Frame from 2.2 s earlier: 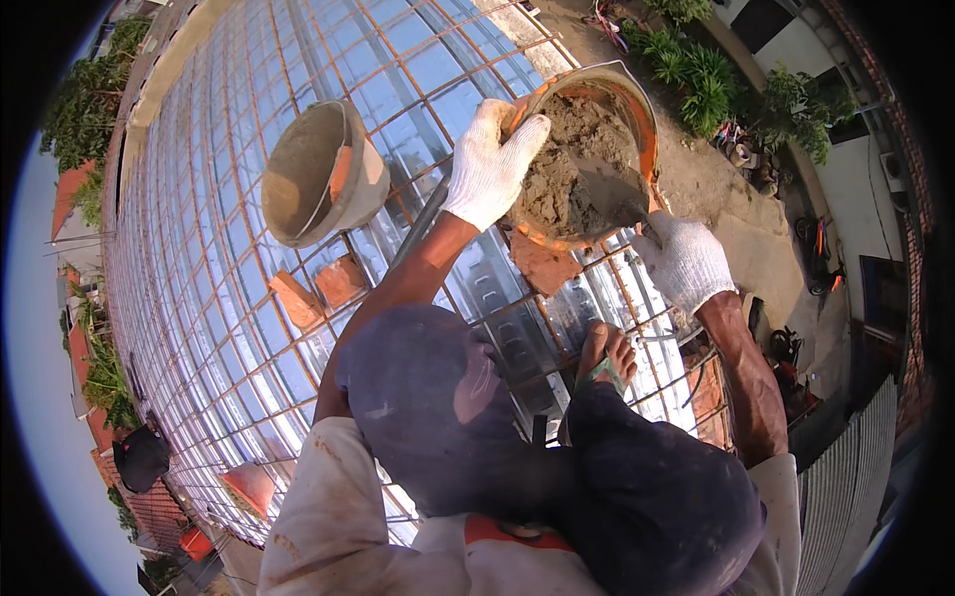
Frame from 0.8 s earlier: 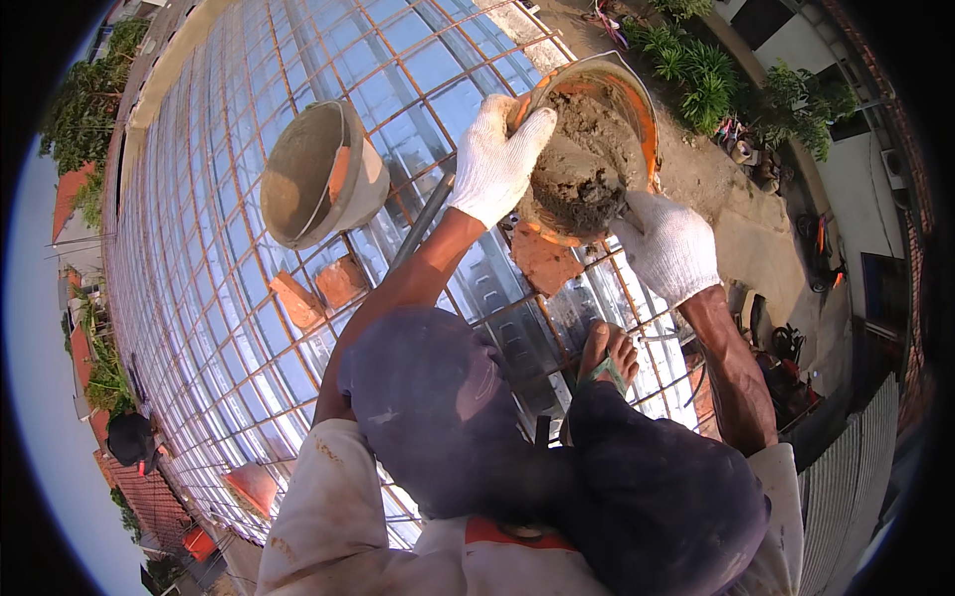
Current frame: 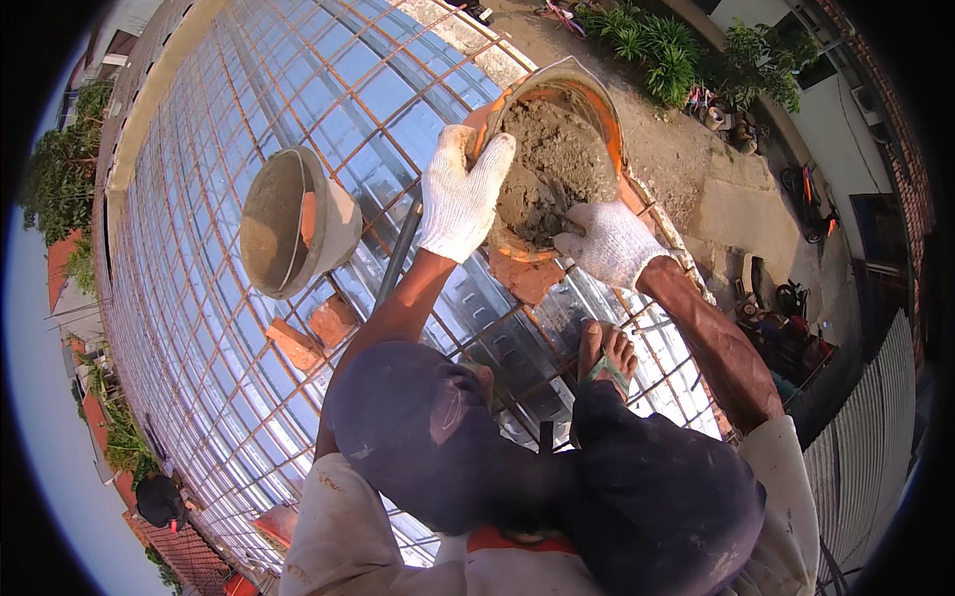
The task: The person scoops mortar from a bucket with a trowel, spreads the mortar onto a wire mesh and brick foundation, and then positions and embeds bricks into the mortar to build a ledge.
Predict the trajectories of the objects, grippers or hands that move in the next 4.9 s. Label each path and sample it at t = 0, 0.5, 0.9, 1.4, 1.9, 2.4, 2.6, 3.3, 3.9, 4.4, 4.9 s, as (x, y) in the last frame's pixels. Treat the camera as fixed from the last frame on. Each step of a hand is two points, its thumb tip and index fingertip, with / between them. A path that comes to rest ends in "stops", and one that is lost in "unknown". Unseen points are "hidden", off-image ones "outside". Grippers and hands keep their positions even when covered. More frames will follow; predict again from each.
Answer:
orange mortar bucket: (549, 164) (497, 148) (494, 153) (501, 153) (476, 152) (491, 149) (495, 147) (497, 147) (500, 148) (532, 136) (552, 146)
wooden-handled trowel: (555, 216) (568, 186) (673, 148) (684, 180) (613, 162) (653, 226) (661, 227) (662, 214) (650, 234) (706, 206) (618, 196)
left hand: (505, 142)/(491, 144) (409, 131)/(414, 132) (410, 159)/(410, 136) (416, 125)/(413, 132) (397, 131)/(390, 126) (410, 111)/(409, 119) (413, 109)/(411, 117) (413, 105)/(412, 116) (420, 110)/(412, 117) (468, 93)/(455, 106) (512, 104)/(486, 114)
right hand: (565, 242)/(578, 233) (607, 246)/(606, 234) (689, 205)/(694, 204) (709, 208)/(710, 224) (639, 177)/(648, 190) (673, 238)/(682, 253) (687, 242)/(692, 253) (691, 231)/(694, 239) (678, 245)/(685, 249) (729, 212)/(731, 206) (670, 216)/(679, 205)

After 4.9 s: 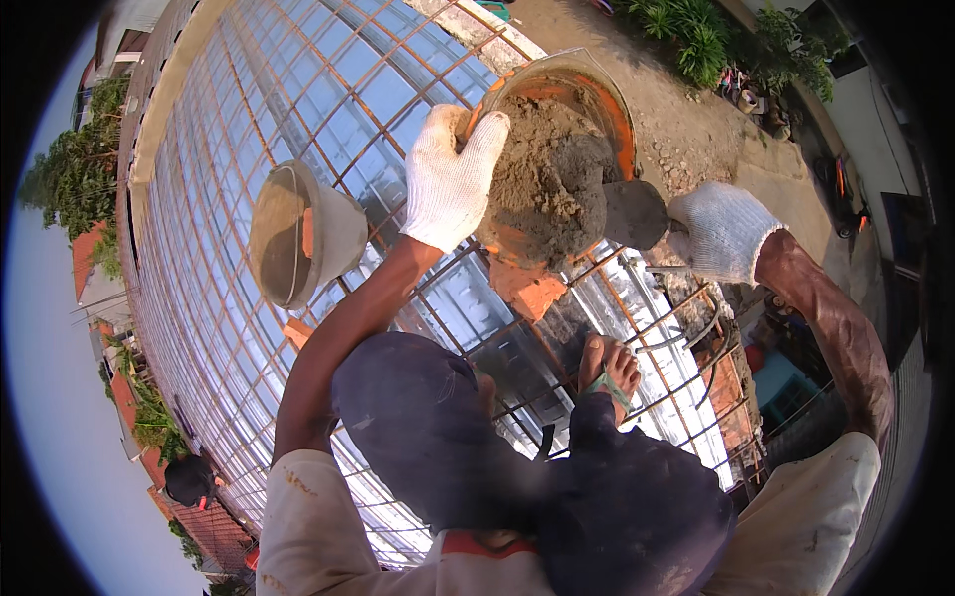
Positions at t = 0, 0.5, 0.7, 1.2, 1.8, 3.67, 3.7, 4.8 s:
orange mortar bucket: (549, 164) (514, 152) (478, 166) (458, 169) (456, 174) (545, 171) (546, 171) (541, 178)
wooden-handled trowel: (627, 213) (530, 190) (583, 118) (634, 111) (602, 123) (620, 133) (612, 129) (561, 186)
left hand: (503, 120)/(478, 128) (425, 121)/(424, 129) (383, 136)/(394, 142) (367, 159)/(379, 163) (366, 166)/(377, 166) (494, 131)/(473, 135) (501, 135)/(480, 137) (491, 144)/(473, 150)
right hand: (682, 239)/(693, 226) (593, 241)/(594, 227) (658, 197)/(646, 182) (658, 162)/(660, 159) (632, 141)/(648, 155) (649, 204)/(661, 191) (639, 191)/(651, 179) (613, 240)/(617, 222)

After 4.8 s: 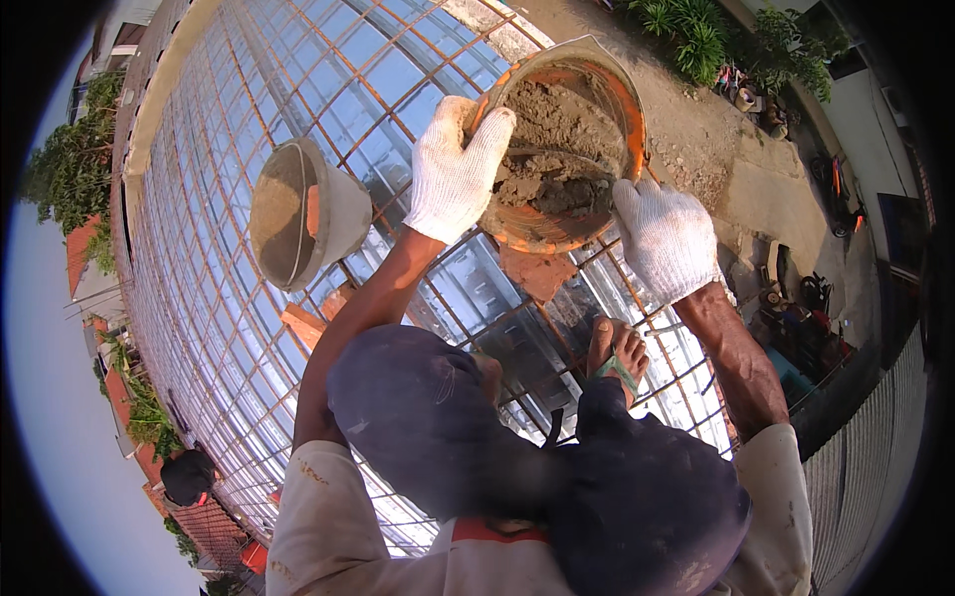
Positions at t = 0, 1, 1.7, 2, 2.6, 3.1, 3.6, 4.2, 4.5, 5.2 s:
orange mortar bucket: (558, 152) (550, 158) (552, 152) (512, 148) (463, 169) (478, 163) (493, 138) (449, 98) (449, 102) (444, 91)
wooden-handled trowel: (575, 164) (571, 184) (556, 203) (521, 196) (585, 38) (564, 48) (625, 40) (554, 69) (532, 112) (483, 106)
left hand: (509, 116)/(489, 123) (496, 133)/(484, 143) (482, 134)/(474, 146) (416, 146)/(419, 153) (368, 181)/(387, 185) (382, 174)/(398, 182) (422, 155)/(411, 145) (406, 84)/(389, 69) (410, 95)/(395, 78) (407, 77)/(393, 77)
right hand: (626, 218)/(631, 200) (613, 211)/(629, 206) (579, 232)/(589, 222) (565, 232)/(573, 224) (629, 88)/(633, 96) (583, 87)/(591, 82) (651, 95)/(659, 96) (614, 116)/(618, 107) (569, 127)/(574, 115) (512, 140)/(518, 130)

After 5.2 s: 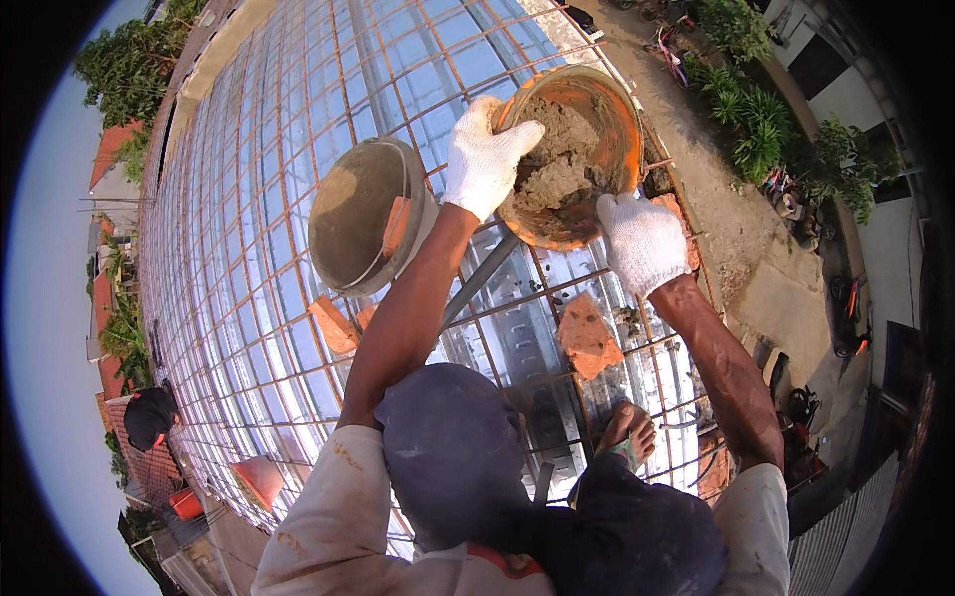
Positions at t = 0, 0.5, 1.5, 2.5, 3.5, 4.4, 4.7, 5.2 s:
orange mortar bucket: (567, 158) (563, 173) (552, 148) (553, 148) (544, 146) (506, 119) stops
wooden-handled trowel: (591, 182) (622, 180) (584, 191) (687, 130) (716, 175) (551, 148) stops
red clay brick: (395, 226) (395, 226) (395, 226) (395, 226) (395, 226) (395, 226) (395, 226) (419, 219)
left hand: (539, 131)/(522, 122) (534, 162)/(514, 152) (498, 116)/(485, 120) (499, 133)/(484, 130) (485, 133)/(471, 128) (374, 115)/(351, 98) (307, 242)/(297, 226) (423, 241)/(423, 186)
right hand: (606, 224)/(615, 216) (657, 219)/(672, 212) (639, 240)/(635, 235) (697, 122)/(700, 147) (743, 176)/(755, 180) (627, 345)/(634, 317) (621, 375)/(650, 329) (575, 327)/(611, 266)

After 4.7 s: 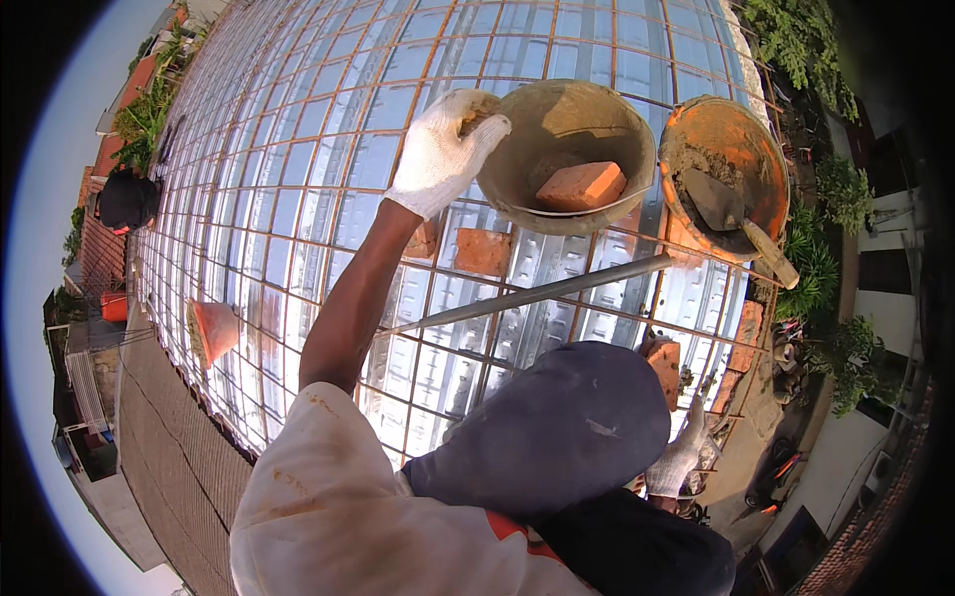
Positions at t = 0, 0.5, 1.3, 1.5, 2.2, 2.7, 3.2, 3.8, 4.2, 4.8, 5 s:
red clay brick: (582, 186) (603, 187) (684, 213) (717, 271) (800, 317) (766, 264) (763, 266) (766, 267) (764, 268) (756, 267) (756, 267)
left hand: (504, 128)/(494, 103) (589, 206)/(620, 161) (679, 184)/(706, 158) (747, 247)/(749, 229) (670, 316)/(671, 277) (667, 351)/(666, 309) (753, 301)/(763, 283) (768, 248)/(757, 216) (766, 250)/(757, 222) (749, 251)/(751, 223) (750, 251)/(754, 224)
right hand: (656, 420)/(698, 397) (650, 361)/(703, 332) (703, 337)/(746, 258) (700, 317)/(738, 253) (805, 327)/(812, 315) (769, 275)/(781, 258) (766, 275)/(775, 257) (771, 281)/(775, 259) (768, 283)/(775, 262) (760, 285)/(768, 264) (758, 287)/(769, 265)

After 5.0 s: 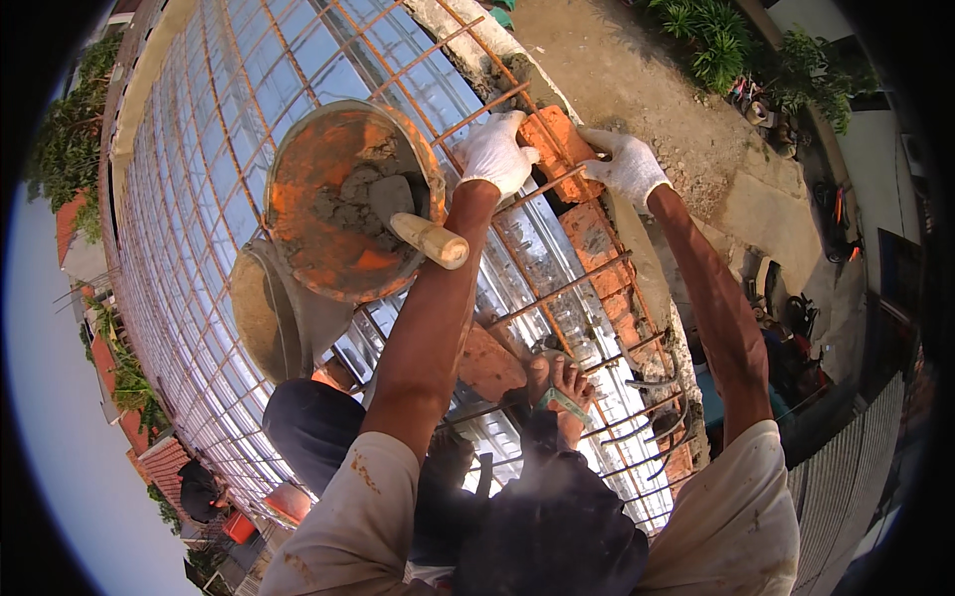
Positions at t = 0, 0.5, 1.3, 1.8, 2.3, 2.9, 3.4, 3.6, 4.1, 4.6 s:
orange mortar bucket: (355, 201) (355, 201) (355, 201) (355, 201) (355, 201) (355, 201) (355, 201) (348, 207) (380, 259) (393, 268)
wooden-handled trowel: (406, 223) (406, 223) (406, 223) (406, 223) (406, 223) (406, 223) (374, 221) (400, 201) (490, 174) (496, 188)
left hand: (534, 151)/(517, 117) (525, 155)/(510, 118) (534, 163)/(511, 116) (539, 167)/(514, 117) (542, 213)/(526, 165) (557, 310)/(559, 263) (259, 188)/(241, 175) (301, 170)/(300, 169) (351, 179)/(350, 173) (366, 186)/(362, 173)
right hand: (586, 168)/(583, 129) (582, 170)/(573, 133) (586, 172)/(571, 138) (591, 169)/(573, 138) (589, 165)/(574, 135) (593, 156)/(580, 134) (391, 246)/(424, 199) (438, 209)/(455, 179) (526, 212)/(540, 199) (546, 232)/(563, 218)

